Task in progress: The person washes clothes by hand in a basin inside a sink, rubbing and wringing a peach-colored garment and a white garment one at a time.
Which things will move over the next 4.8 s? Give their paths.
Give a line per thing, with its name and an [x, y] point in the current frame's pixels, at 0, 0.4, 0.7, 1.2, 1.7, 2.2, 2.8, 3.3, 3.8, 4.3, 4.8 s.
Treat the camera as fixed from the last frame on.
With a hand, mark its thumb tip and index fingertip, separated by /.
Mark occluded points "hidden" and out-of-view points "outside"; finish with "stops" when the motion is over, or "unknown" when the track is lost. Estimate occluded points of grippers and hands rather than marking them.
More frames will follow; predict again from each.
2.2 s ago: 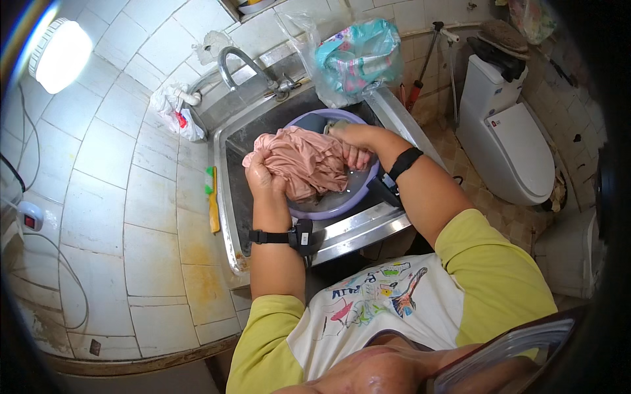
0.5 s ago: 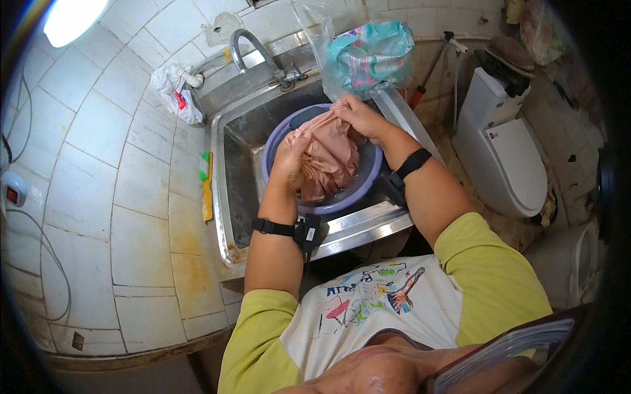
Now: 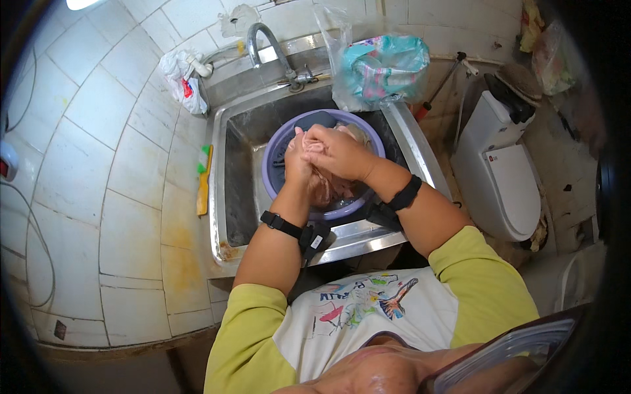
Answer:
peach-colored garment: [325, 176] [333, 168] [329, 157] [325, 159] [317, 152] [329, 152] [336, 150] [329, 155] [315, 152] [331, 161] [335, 154]
left hand: [298, 130]/[310, 135] [315, 132]/[330, 131] [305, 130]/[308, 128] [307, 157]/[297, 149] [291, 134]/[297, 110] [334, 194]/[339, 191] [331, 195]/[330, 188] [335, 151]/[344, 149] [342, 158]/[340, 142] [316, 139]/[333, 134] [326, 136]/[328, 135]
right hand: [307, 154]/[314, 143] [325, 126]/[334, 131] [334, 121]/[339, 120] [340, 110]/[346, 106] [340, 122]/[344, 121] [360, 175]/[349, 166] [361, 178]/[352, 164] [342, 151]/[341, 144] [322, 133]/[318, 133] [329, 131]/[334, 128] [349, 108]/[348, 105]

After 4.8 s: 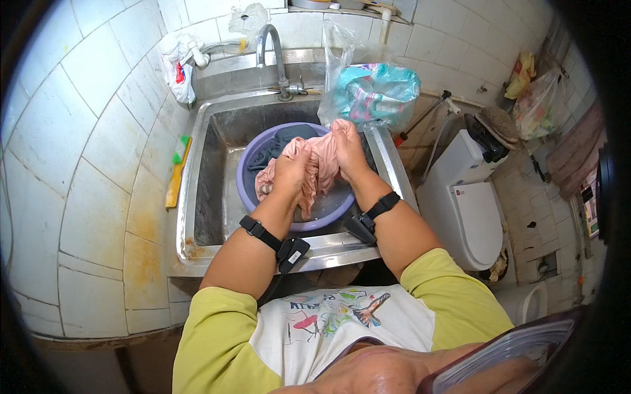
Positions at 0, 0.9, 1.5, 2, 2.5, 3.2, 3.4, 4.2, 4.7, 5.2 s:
peach-colored garment: [313, 166] [310, 173] [313, 177] [313, 178] [312, 182] [310, 187] [312, 180] [316, 164] [302, 183] [307, 184]
left hand: [307, 148]/[309, 147] [299, 142]/[311, 143] [299, 148]/[314, 152] [301, 148]/[315, 150] [301, 150]/[317, 151] [300, 150]/[315, 153] [298, 150]/[315, 151] [304, 148]/[310, 145] [286, 137]/[299, 142] [299, 150]/[312, 150]
right hand: [334, 124]/[333, 121] [311, 142]/[315, 147] [310, 142]/[318, 147] [310, 144]/[315, 152] [307, 145]/[315, 150] [299, 150]/[306, 155] [310, 141]/[316, 149] [330, 126]/[327, 129] [297, 160]/[300, 155] [300, 151]/[308, 150]

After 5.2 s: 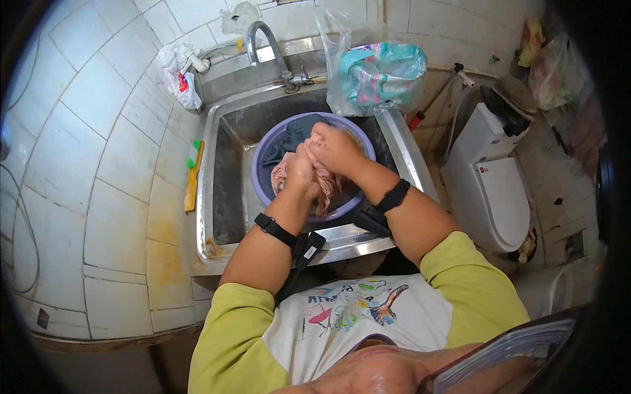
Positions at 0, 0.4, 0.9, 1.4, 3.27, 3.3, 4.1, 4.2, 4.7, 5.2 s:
peach-colored garment: [320, 175] [320, 172] [324, 169] [331, 150] [319, 166] [320, 165] [318, 166] [323, 166] [323, 160] [314, 170]
left hand: [310, 142]/[323, 141] [309, 142]/[326, 139] [320, 136]/[342, 137] [302, 152]/[299, 152] [315, 212]/[319, 208] [315, 213]/[319, 208] [310, 200]/[313, 191] [313, 195]/[310, 185] [301, 133]/[314, 132] [293, 137]/[309, 142]
right hand: [309, 143]/[318, 141] [315, 133]/[323, 135] [321, 127]/[327, 133] [370, 95]/[368, 104] [355, 191]/[355, 189] [356, 191]/[357, 189] [333, 164]/[335, 165] [335, 142]/[333, 149] [331, 128]/[324, 128] [303, 155]/[314, 153]

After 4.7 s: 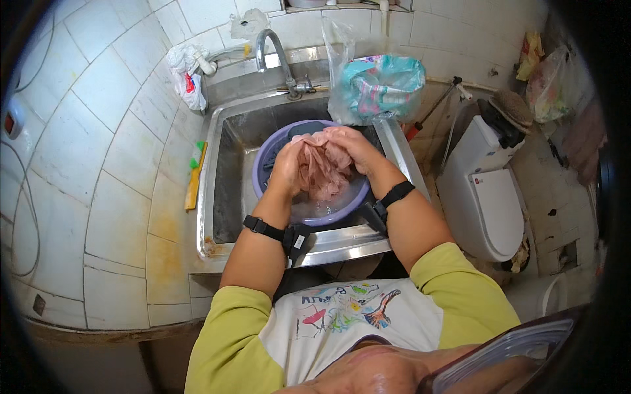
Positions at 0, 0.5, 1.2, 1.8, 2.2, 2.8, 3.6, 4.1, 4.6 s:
peach-colored garment: [321, 165] [312, 176] [324, 170] [322, 172] [321, 174] [324, 174] [317, 161] [322, 169] [312, 185]
left hand: [302, 139]/[314, 139] [293, 143]/[309, 148] [316, 143]/[329, 147] [315, 144]/[329, 146] [307, 144]/[323, 146] [314, 142]/[331, 146] [276, 138]/[274, 149] [308, 139]/[308, 136] [295, 140]/[310, 143]
right hand: [330, 135]/[324, 135] [303, 160]/[314, 159] [318, 138]/[325, 146] [318, 140]/[326, 146] [314, 141]/[323, 149] [320, 139]/[328, 146] [328, 142]/[334, 131] [327, 132]/[330, 127] [299, 164]/[304, 155]

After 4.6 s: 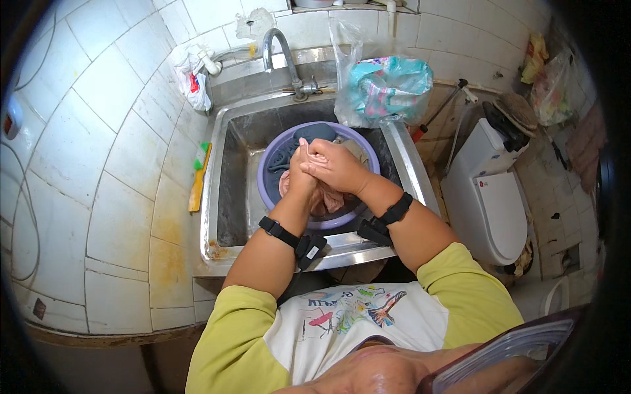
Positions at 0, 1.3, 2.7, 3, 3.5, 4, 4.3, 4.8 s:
peach-colored garment: [319, 187] [325, 175] [324, 173] [325, 159] [322, 179] [309, 175] [315, 175] [312, 186]
left hand: [302, 141]/[318, 145] [278, 134]/[290, 143] [292, 138]/[308, 138] [296, 131]/[288, 133] [337, 186]/[346, 182] [329, 209]/[329, 206] [334, 205]/[336, 199] [290, 185]/[289, 164]
right hand: [307, 166]/[313, 157] [333, 164]/[329, 155] [341, 155]/[344, 149] [351, 123]/[350, 117] [342, 150]/[346, 148] [345, 175]/[346, 173] [350, 176]/[349, 173] [342, 178]/[344, 172]

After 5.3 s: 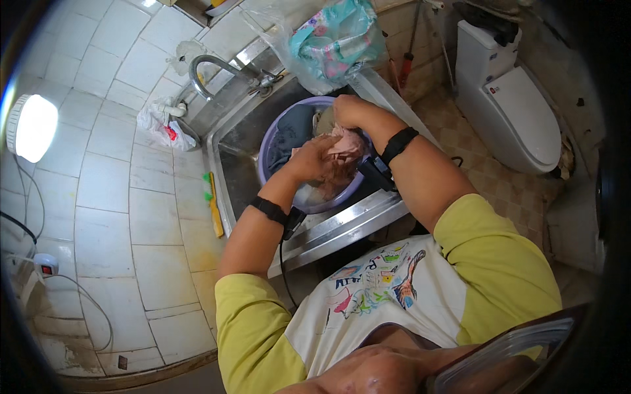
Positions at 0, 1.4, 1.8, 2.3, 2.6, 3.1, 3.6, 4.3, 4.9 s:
peach-colored garment: [337, 157] [336, 160] [347, 158] [349, 170] [349, 163] [343, 163] [340, 160] [313, 155] [314, 152]
purple plastic basin: [314, 155] [314, 155] [314, 155] [314, 155] [314, 155] [314, 155] [316, 154] [296, 153] [299, 152]
left hand: [335, 166]/[339, 142] [314, 164]/[309, 161] [341, 173]/[342, 154] [345, 159]/[349, 148] [344, 154]/[350, 146] [347, 158]/[353, 138] [329, 157]/[324, 135] [301, 155]/[305, 143] [299, 153]/[296, 143]
right hand: [339, 116]/[342, 117] [335, 120]/[337, 120] [335, 117]/[336, 117] [331, 120]/[333, 119] [329, 117]/[331, 119] [339, 129]/[341, 119] [343, 137]/[354, 117] [311, 122]/[308, 105] [312, 118]/[316, 100]

